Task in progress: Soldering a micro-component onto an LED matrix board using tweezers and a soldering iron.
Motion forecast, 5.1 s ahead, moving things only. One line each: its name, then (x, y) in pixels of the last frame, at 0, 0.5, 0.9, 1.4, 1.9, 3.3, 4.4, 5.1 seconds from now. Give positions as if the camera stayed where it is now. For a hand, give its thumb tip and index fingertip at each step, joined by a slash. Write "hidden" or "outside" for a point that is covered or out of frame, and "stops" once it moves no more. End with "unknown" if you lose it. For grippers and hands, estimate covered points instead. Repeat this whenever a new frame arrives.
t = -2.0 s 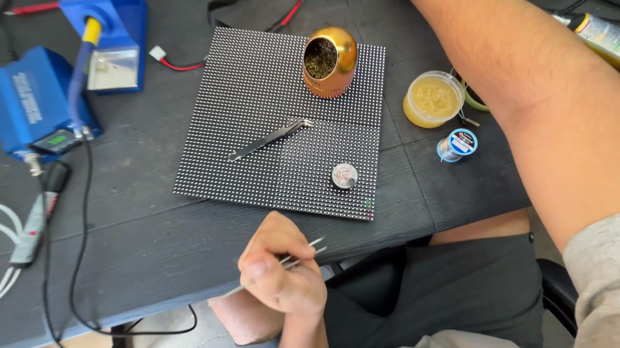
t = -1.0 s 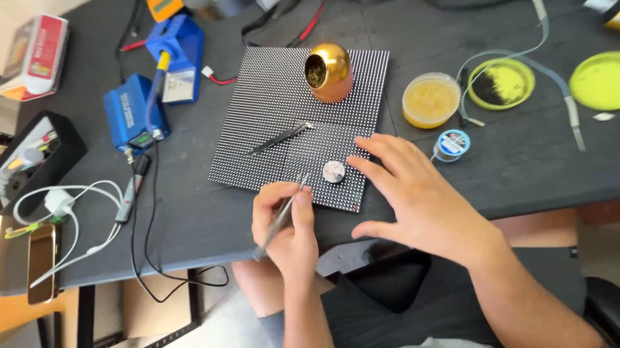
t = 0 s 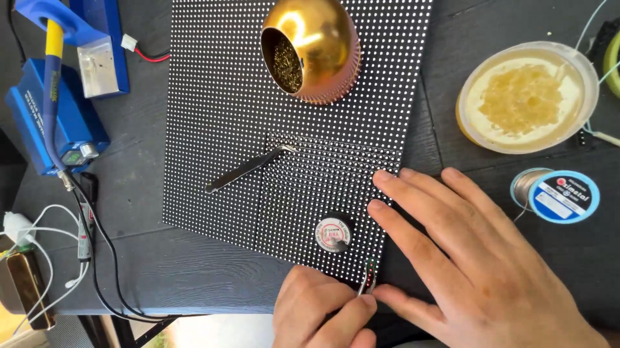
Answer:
silver tweezers: (362, 290) (370, 276) (372, 273) (374, 273) stops
left hand: (371, 329)/(373, 298) (380, 312)/(381, 286) (383, 309)/(384, 285) stops

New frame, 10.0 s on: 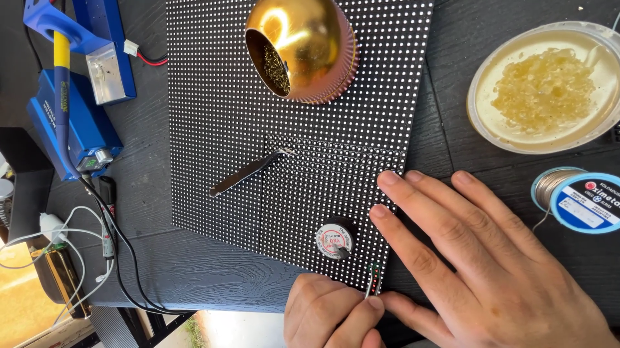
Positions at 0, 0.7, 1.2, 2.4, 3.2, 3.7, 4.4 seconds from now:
silver tweezers: (371, 290) (364, 299) (356, 315) (347, 312) (352, 314) stops
left hand: (376, 330)/(382, 300) (363, 342)/(369, 308) outside/(354, 324) (349, 346)/(341, 334) outside/(349, 337) (366, 347)/(353, 331) outside/(353, 335)

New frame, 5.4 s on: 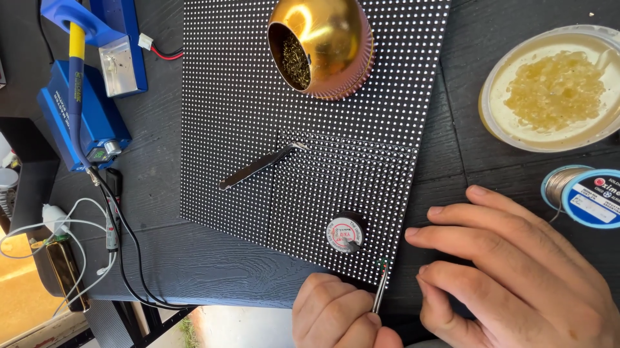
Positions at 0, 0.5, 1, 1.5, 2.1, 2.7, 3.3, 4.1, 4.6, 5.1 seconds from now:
silver tweezers: (377, 303) (377, 302) (378, 314) (331, 330) (329, 321) (343, 303) (349, 298) stops
left hand: (391, 331)/(373, 323) (391, 338)/(374, 322) (371, 330)/(369, 333) outside (343, 328)/(326, 327) (345, 316)/(332, 313) (346, 302)/(347, 309) (350, 301)/(350, 309) stops
right hand: (427, 266)/(432, 274) (425, 265)/(430, 273) (397, 279)/(402, 264) (387, 288)/(395, 278) (392, 277)/(398, 266) (367, 287)/(378, 242) (369, 287)/(380, 240) stops

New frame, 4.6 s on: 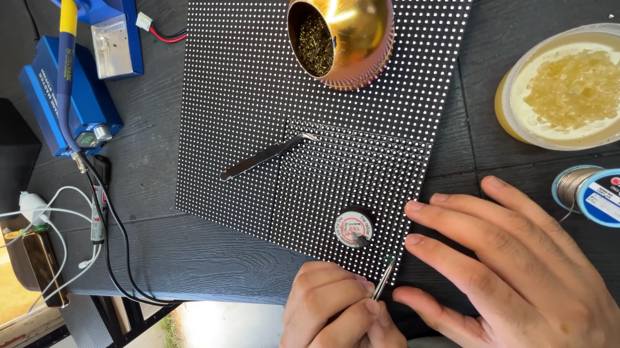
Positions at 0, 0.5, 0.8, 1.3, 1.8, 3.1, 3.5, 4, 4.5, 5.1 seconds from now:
silver tweezers: (377, 294) (378, 293) (378, 293) (376, 294) (370, 296) (369, 294) (370, 291) (370, 289) (385, 308) (339, 313)
left hand: (376, 302)/(375, 308) (375, 300)/(375, 309) (378, 299)/(377, 307) (375, 301)/(376, 308) (370, 297)/(368, 302) (368, 312)/(353, 306) (374, 307)/(359, 300) (373, 306)/(359, 301) (385, 327)/(373, 325) (333, 330)/(318, 330)

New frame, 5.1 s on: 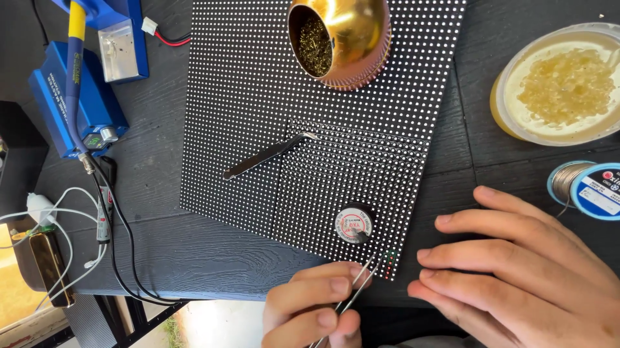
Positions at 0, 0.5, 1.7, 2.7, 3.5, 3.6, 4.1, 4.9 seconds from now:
silver tweezers: (343, 305) (339, 311) outside (335, 213) (409, 254) (408, 252) (403, 258) (401, 259)
clear tub of yellow flux: (561, 85) (561, 85) (561, 85) (485, 214) (481, 222) (479, 222) (478, 225) (476, 228)
left hand: (337, 322)/(323, 322) (351, 307)/(335, 320) outside (362, 250)/(360, 210) (395, 270)/(405, 266) (393, 269)/(403, 264) (396, 272)/(400, 263) (392, 279)/(398, 266)
right hand: (410, 287)/(422, 275) (441, 271)/(445, 255) unknown

